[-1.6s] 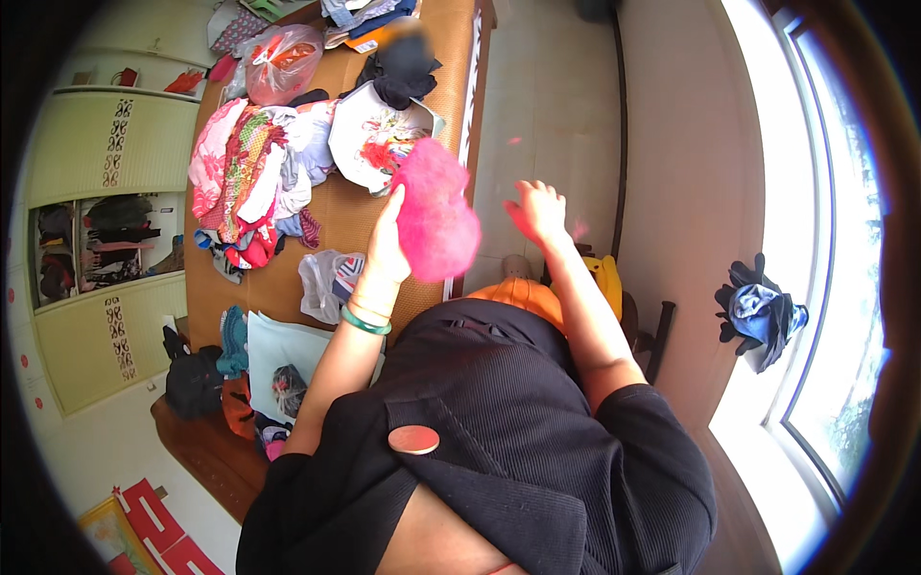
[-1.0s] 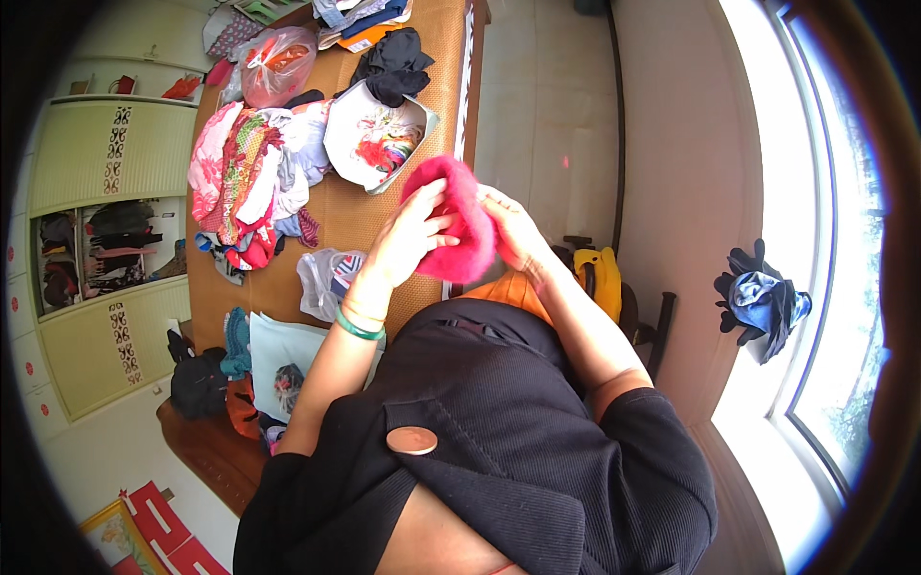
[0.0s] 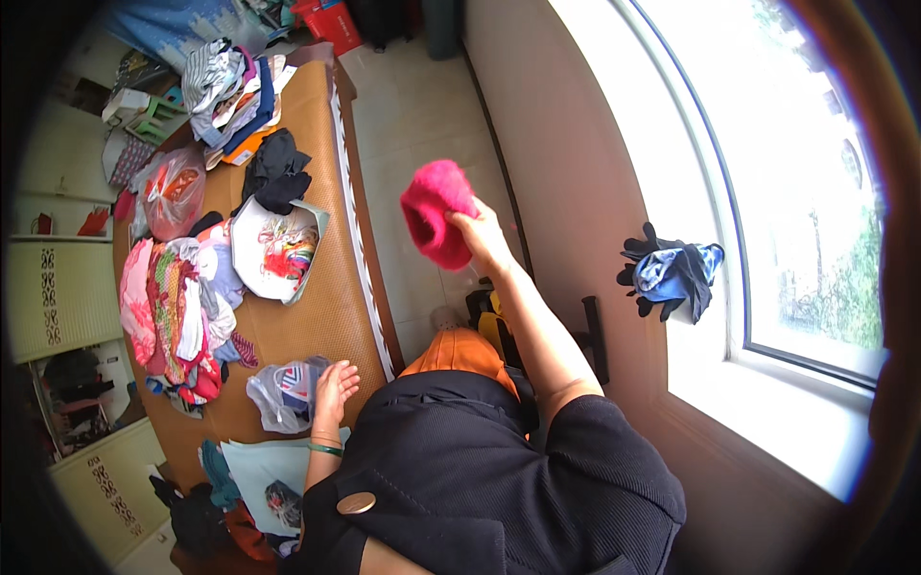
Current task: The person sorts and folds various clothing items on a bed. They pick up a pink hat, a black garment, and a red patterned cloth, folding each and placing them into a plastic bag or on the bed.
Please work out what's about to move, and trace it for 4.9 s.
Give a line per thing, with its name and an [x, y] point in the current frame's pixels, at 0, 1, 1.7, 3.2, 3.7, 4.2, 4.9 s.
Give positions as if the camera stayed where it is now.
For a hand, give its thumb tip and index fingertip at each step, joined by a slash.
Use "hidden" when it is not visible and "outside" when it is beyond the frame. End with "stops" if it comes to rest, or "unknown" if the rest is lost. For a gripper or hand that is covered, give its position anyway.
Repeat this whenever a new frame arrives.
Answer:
fuzzy pink hat: [437, 213] [293, 135] [257, 167] stops
small clear bag of striped clothes: [298, 388] [298, 388] [295, 394] [307, 379] [264, 436] [309, 427] [301, 422]
left hand: [340, 364]/[347, 364] [332, 406]/[343, 407] [282, 408]/[288, 413] [297, 411]/[302, 415] [259, 443]/[269, 444] [308, 444]/[315, 442] [307, 422]/[317, 417]
right hand: [449, 213]/[446, 200] [233, 150]/[241, 147] [291, 378]/[299, 378] [321, 369]/[328, 373] [281, 435]/[295, 429] [338, 415]/[348, 407] [306, 408]/[305, 413]

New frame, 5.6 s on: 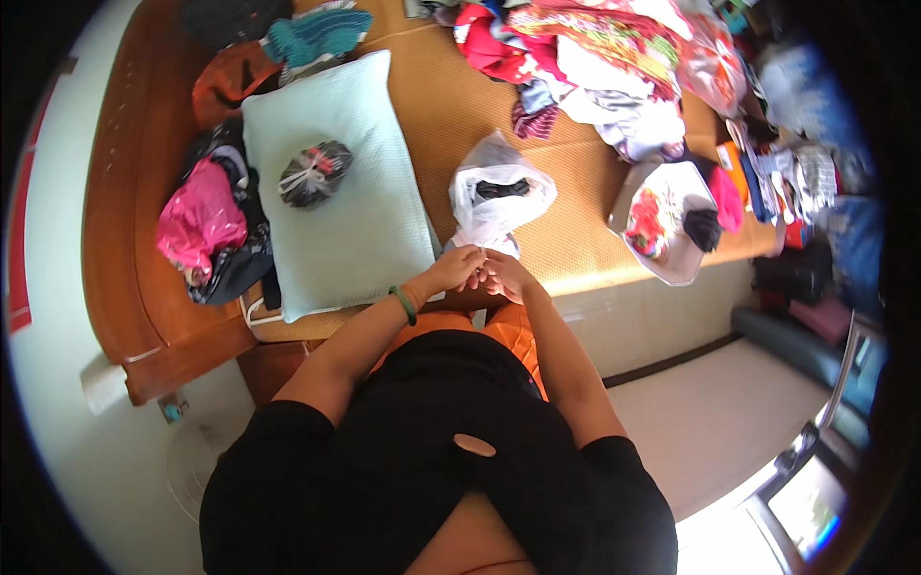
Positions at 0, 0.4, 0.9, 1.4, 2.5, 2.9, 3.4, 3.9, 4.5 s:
small clear bag of striped clothes: [482, 247] [482, 253] [491, 258] [490, 259] [490, 259] [490, 259] [490, 259] [480, 244] [554, 154]
white plastic bag: [499, 190] [499, 190] [499, 190] [499, 190] [485, 175] [478, 178] [517, 182] [504, 176] [496, 192]
small tied bag of dark items: [315, 172] [315, 172] [315, 172] [318, 172] [482, 221] [488, 202] [495, 178] stops
left hand: [484, 254]/[484, 267] [481, 263]/[488, 268] [450, 246]/[454, 251] [328, 177]/[299, 151] [476, 205]/[475, 218] [476, 168]/[488, 163] [466, 171]/[448, 157] [457, 192]/[460, 188] [470, 192]/[477, 200]
right hand: [482, 264]/[472, 262] [482, 252]/[475, 247] [523, 264]/[517, 270] [557, 293]/[555, 293] [518, 207]/[519, 201] [511, 233]/[499, 218] [525, 263]/[542, 250] [492, 247]/[498, 241] [575, 192]/[573, 183]

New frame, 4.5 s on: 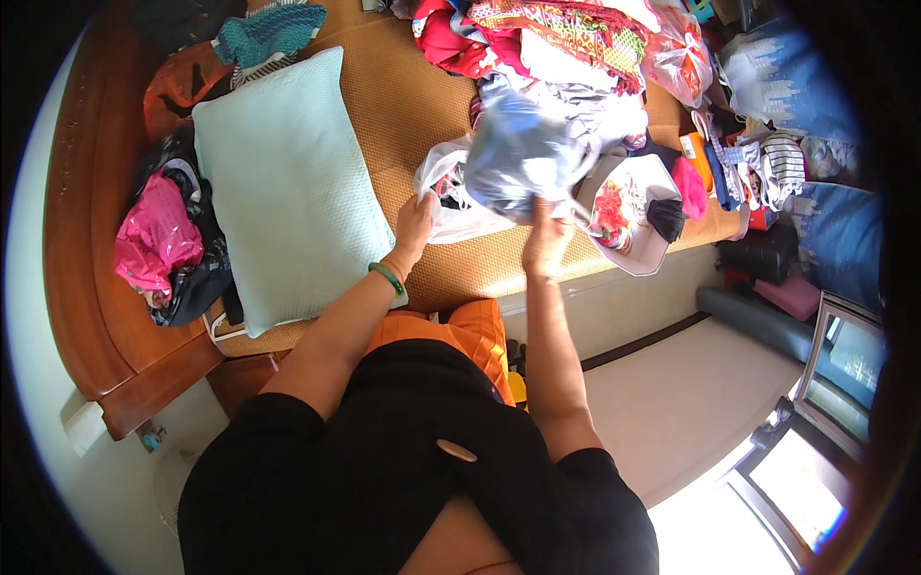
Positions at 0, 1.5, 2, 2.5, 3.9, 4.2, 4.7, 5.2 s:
small clear bag of striped clothes: [521, 158] [468, 287] [514, 308] [693, 271] hidden hidden hidden hidden
white plastic bag: [458, 194] [451, 243] [478, 260] [657, 258] [622, 205] [623, 200] [615, 202] [631, 212]
left hand: [430, 194]/[437, 202] [457, 237]/[468, 236] [510, 266]/[521, 268] [645, 210]/[645, 228] [600, 205]/[581, 196] [606, 198]/[602, 168] [591, 206]/[590, 167] [630, 223]/[642, 198]
right hand: [541, 195]/[539, 185] [438, 235]/[439, 225] [527, 297]/[524, 300] [692, 267]/[693, 251] [635, 225]/[651, 226] [628, 216]/[641, 214] [635, 214]/[642, 216] [653, 215]/[661, 205]

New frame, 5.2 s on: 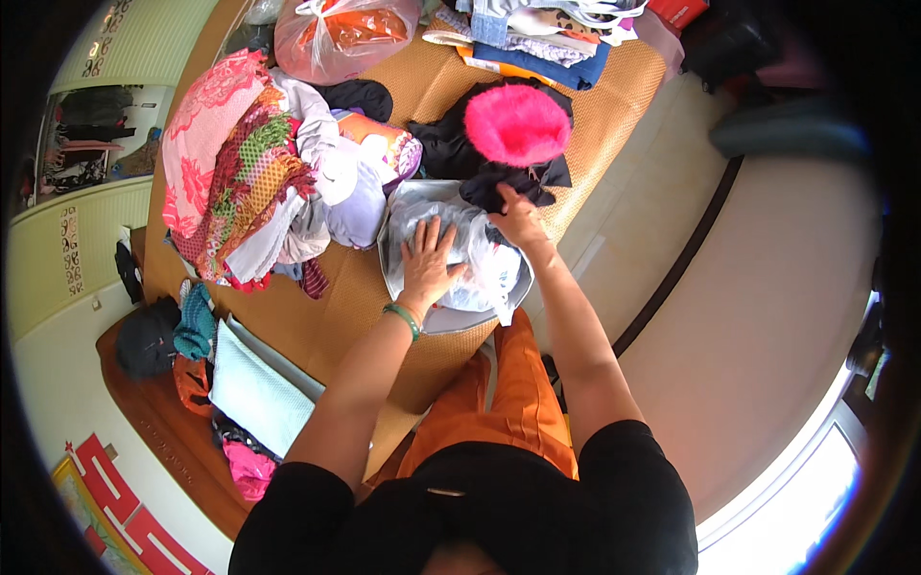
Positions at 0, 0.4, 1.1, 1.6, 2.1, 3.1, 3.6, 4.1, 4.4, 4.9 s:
small black cloth cap: [504, 188] [533, 249] [556, 354] [492, 341] [441, 306] stops
long black garment: [358, 98] [358, 98] [358, 98] [358, 98] [358, 98] [358, 98] [358, 98] [354, 101] [313, 129] [318, 321]
left hand: [463, 268]/[452, 226] [459, 259]/[449, 224] [501, 271]/[511, 248] [457, 376]/[458, 365] [366, 403]/[371, 401] [389, 139]/[384, 128] [368, 186]/[360, 184] [377, 183]/[368, 175] [377, 179]/[368, 163] [319, 271]/[340, 252]
right hand: [492, 217]/[498, 188] [578, 266]/[577, 256] [594, 362]/[580, 342] [526, 368]/[515, 323] [464, 306]/[467, 286] [436, 329]/[431, 326] [417, 142]/[414, 145] [381, 131]/[380, 112] [331, 203]/[335, 190] [337, 442]/[332, 428]

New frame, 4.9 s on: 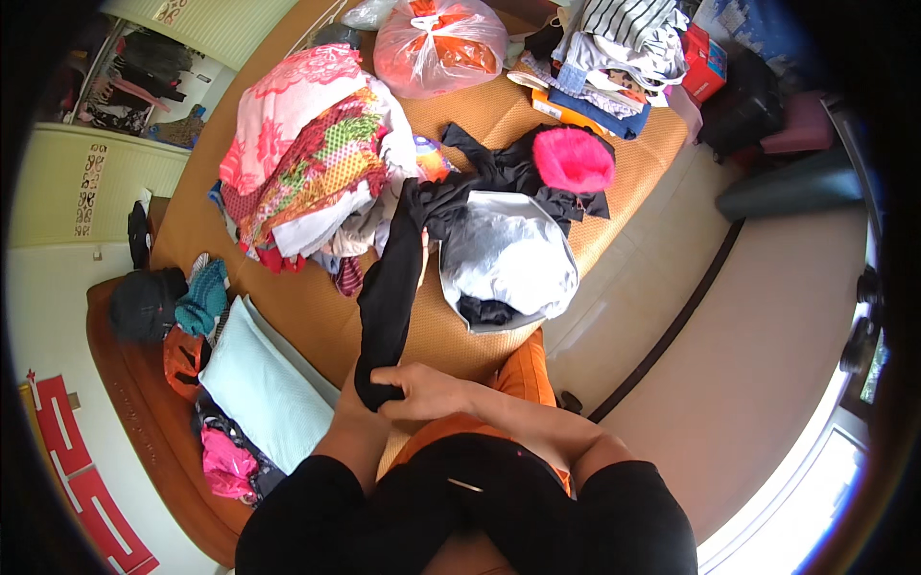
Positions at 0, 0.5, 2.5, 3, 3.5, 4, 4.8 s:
long black garment: [396, 280] [319, 378] [758, 344] [728, 453] [674, 550] outside [540, 499]
left hand: [385, 250]/[410, 236] [285, 346]/[316, 335] unknown
right hand: [388, 409]/[383, 395] [401, 451]/[403, 422] [858, 434]/[841, 435] [769, 471]/[776, 453] [687, 565]/[685, 557] [525, 415]/[529, 399] [604, 468]/[590, 446]

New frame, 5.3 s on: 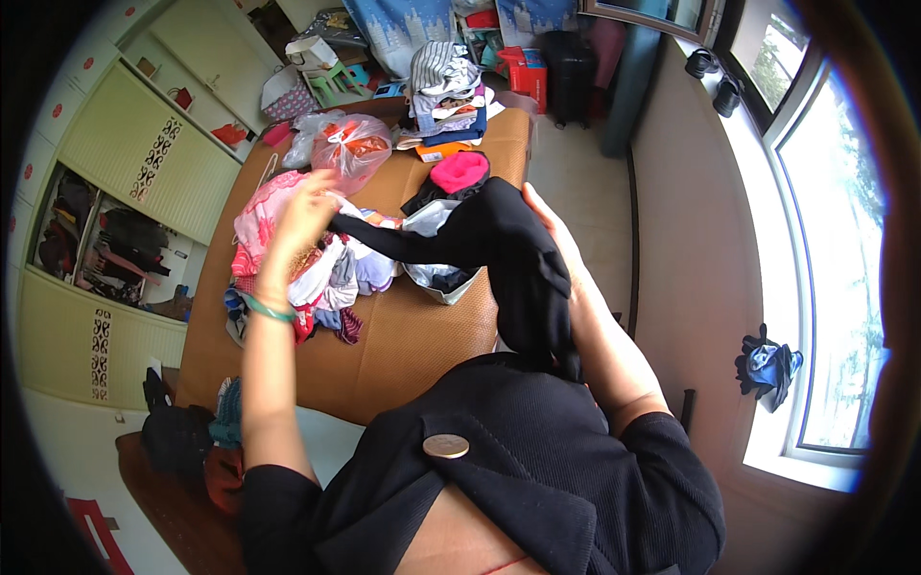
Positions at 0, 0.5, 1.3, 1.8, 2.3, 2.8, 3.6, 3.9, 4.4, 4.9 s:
long black garment: [497, 244] [484, 291] [479, 225] [571, 176] [554, 182] [508, 239] [405, 392] [404, 322] [393, 281] [377, 278]
left hand: [334, 197]/[331, 175] [468, 242]/[479, 226] [421, 155]/[428, 152] [498, 204]/[500, 197] [424, 141]/[434, 136] [282, 240]/[298, 225] [280, 465]/[281, 465] [319, 367]/[321, 366] [333, 347]/[333, 343] [332, 275]/[340, 276]
right hand: [529, 186]/[494, 194] [483, 207]/[466, 222] [523, 148]/[507, 142] [610, 72]/[592, 62] [698, 112]/[688, 100] [714, 216]/[683, 187] [571, 395]/[540, 420] [474, 239]/[471, 242] [401, 218]/[397, 226] [341, 204]/[342, 213]

